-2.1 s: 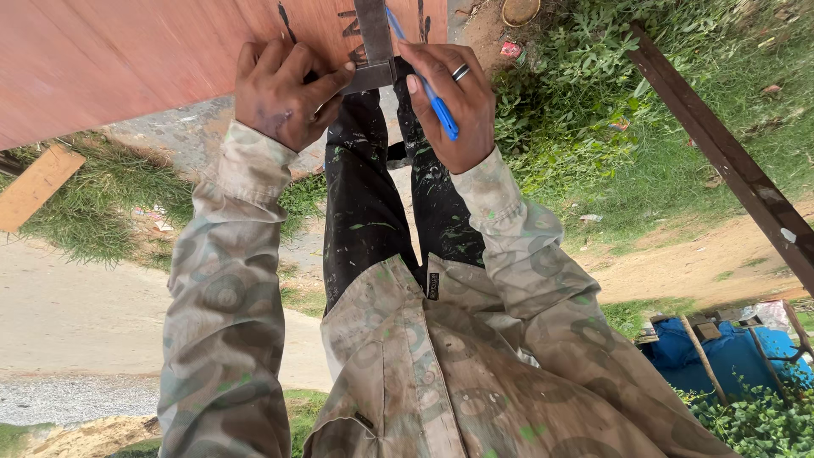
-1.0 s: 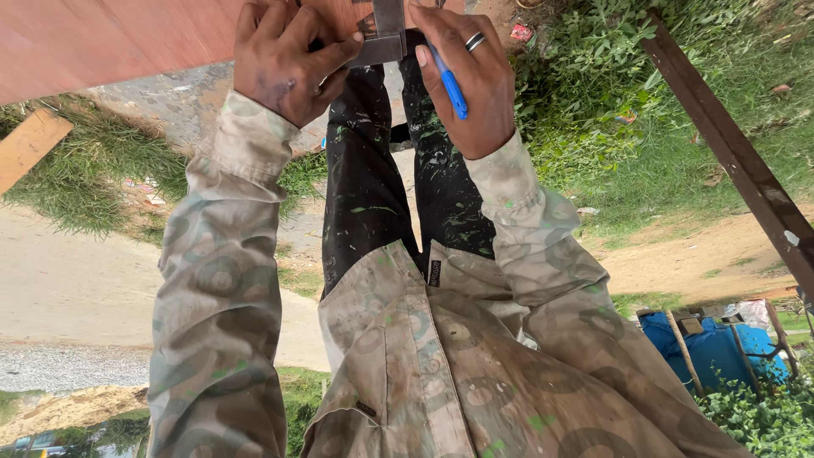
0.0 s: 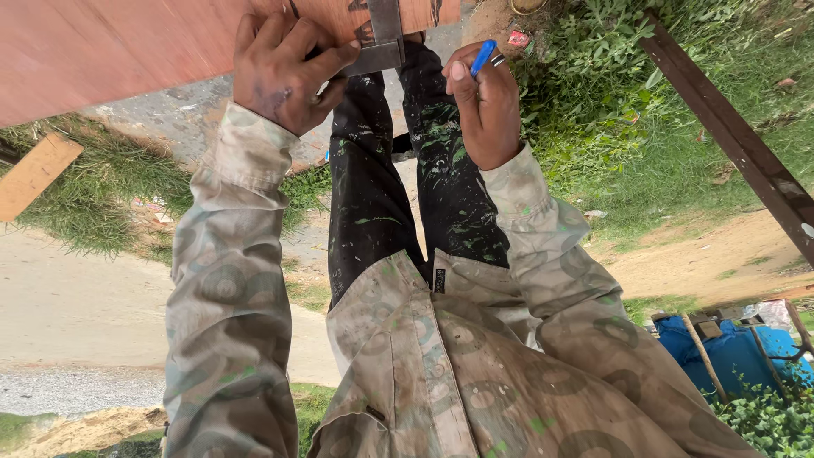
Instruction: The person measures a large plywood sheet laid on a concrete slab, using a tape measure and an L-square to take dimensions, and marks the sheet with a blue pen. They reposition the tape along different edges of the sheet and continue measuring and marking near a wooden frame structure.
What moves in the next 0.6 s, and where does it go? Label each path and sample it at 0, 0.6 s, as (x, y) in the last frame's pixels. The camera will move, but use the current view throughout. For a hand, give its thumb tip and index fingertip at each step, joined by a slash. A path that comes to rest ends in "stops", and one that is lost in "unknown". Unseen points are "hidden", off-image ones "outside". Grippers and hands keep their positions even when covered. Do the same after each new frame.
metal L-square: (387, 28) (431, 94)
blue pen: (481, 60) (425, 200)
left hand: (334, 78)/(345, 55) (372, 169)/(383, 123)
right hand: (457, 67)/(452, 82) (408, 157)/(396, 142)

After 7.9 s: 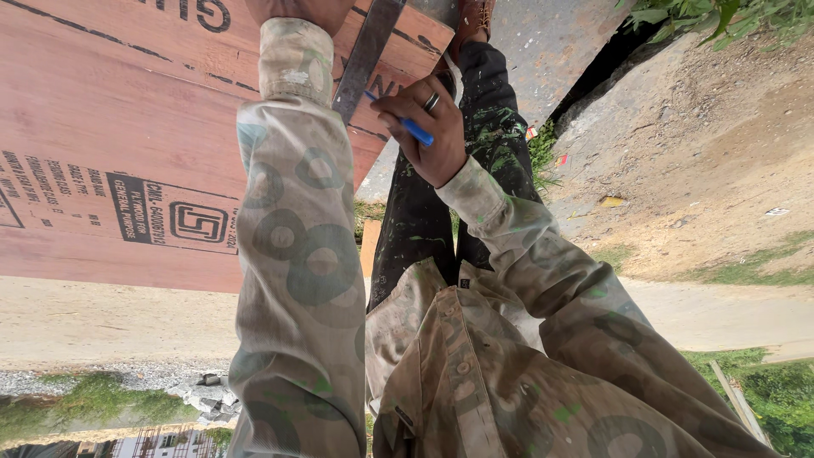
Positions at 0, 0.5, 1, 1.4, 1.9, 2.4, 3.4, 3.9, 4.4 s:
blue pen: (404, 121) outside outside stops
right hand: (380, 115)/(380, 103) outside outside outside outside outside outside stops

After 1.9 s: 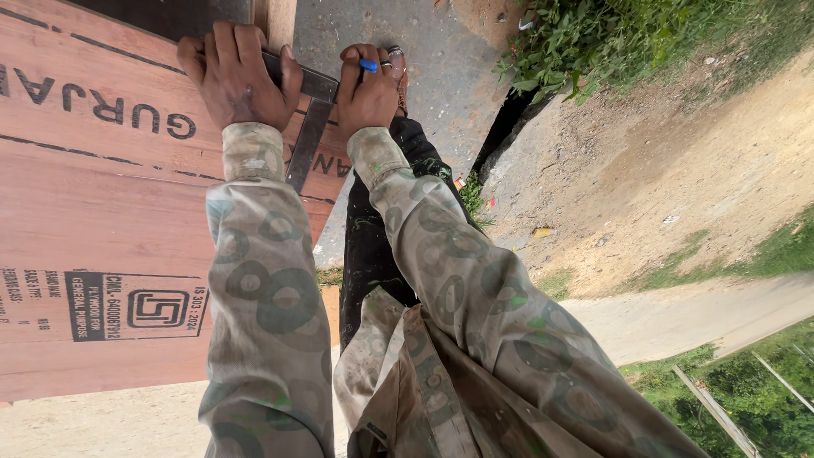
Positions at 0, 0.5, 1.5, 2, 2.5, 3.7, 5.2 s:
left hand: (276, 53)/(256, 51) (277, 55)/(256, 52) (272, 56)/(256, 54) (272, 55)/(257, 53) (273, 52)/(257, 52) (273, 54)/(252, 34) (276, 55)/(245, 20)

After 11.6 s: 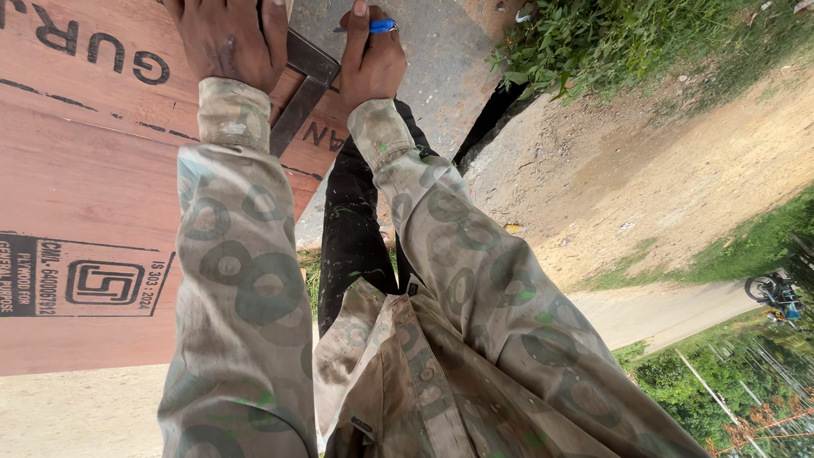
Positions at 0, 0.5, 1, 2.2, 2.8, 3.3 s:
left hand: (259, 9)/outside outside outside/(256, 5) stops

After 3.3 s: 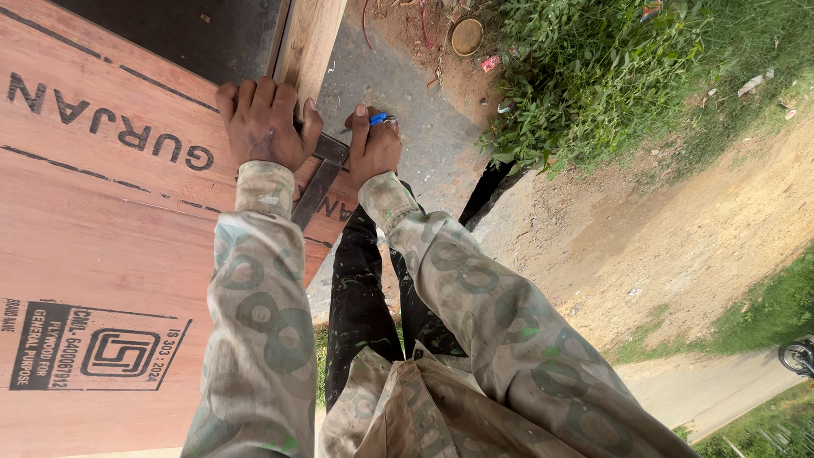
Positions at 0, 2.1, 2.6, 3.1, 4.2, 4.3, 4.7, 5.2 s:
metal L-square: (326, 173) hidden (185, 248) (158, 257) stops
blue pen: (374, 120) (388, 115) hidden hidden (377, 164) (412, 188) (536, 299) (584, 397)
red and black tape measure: hidden (231, 292) (231, 292) (235, 294) (249, 310) (249, 313) (258, 314) (309, 396)
right hand: (362, 106)/(350, 126) (365, 107)/(362, 116) unknown

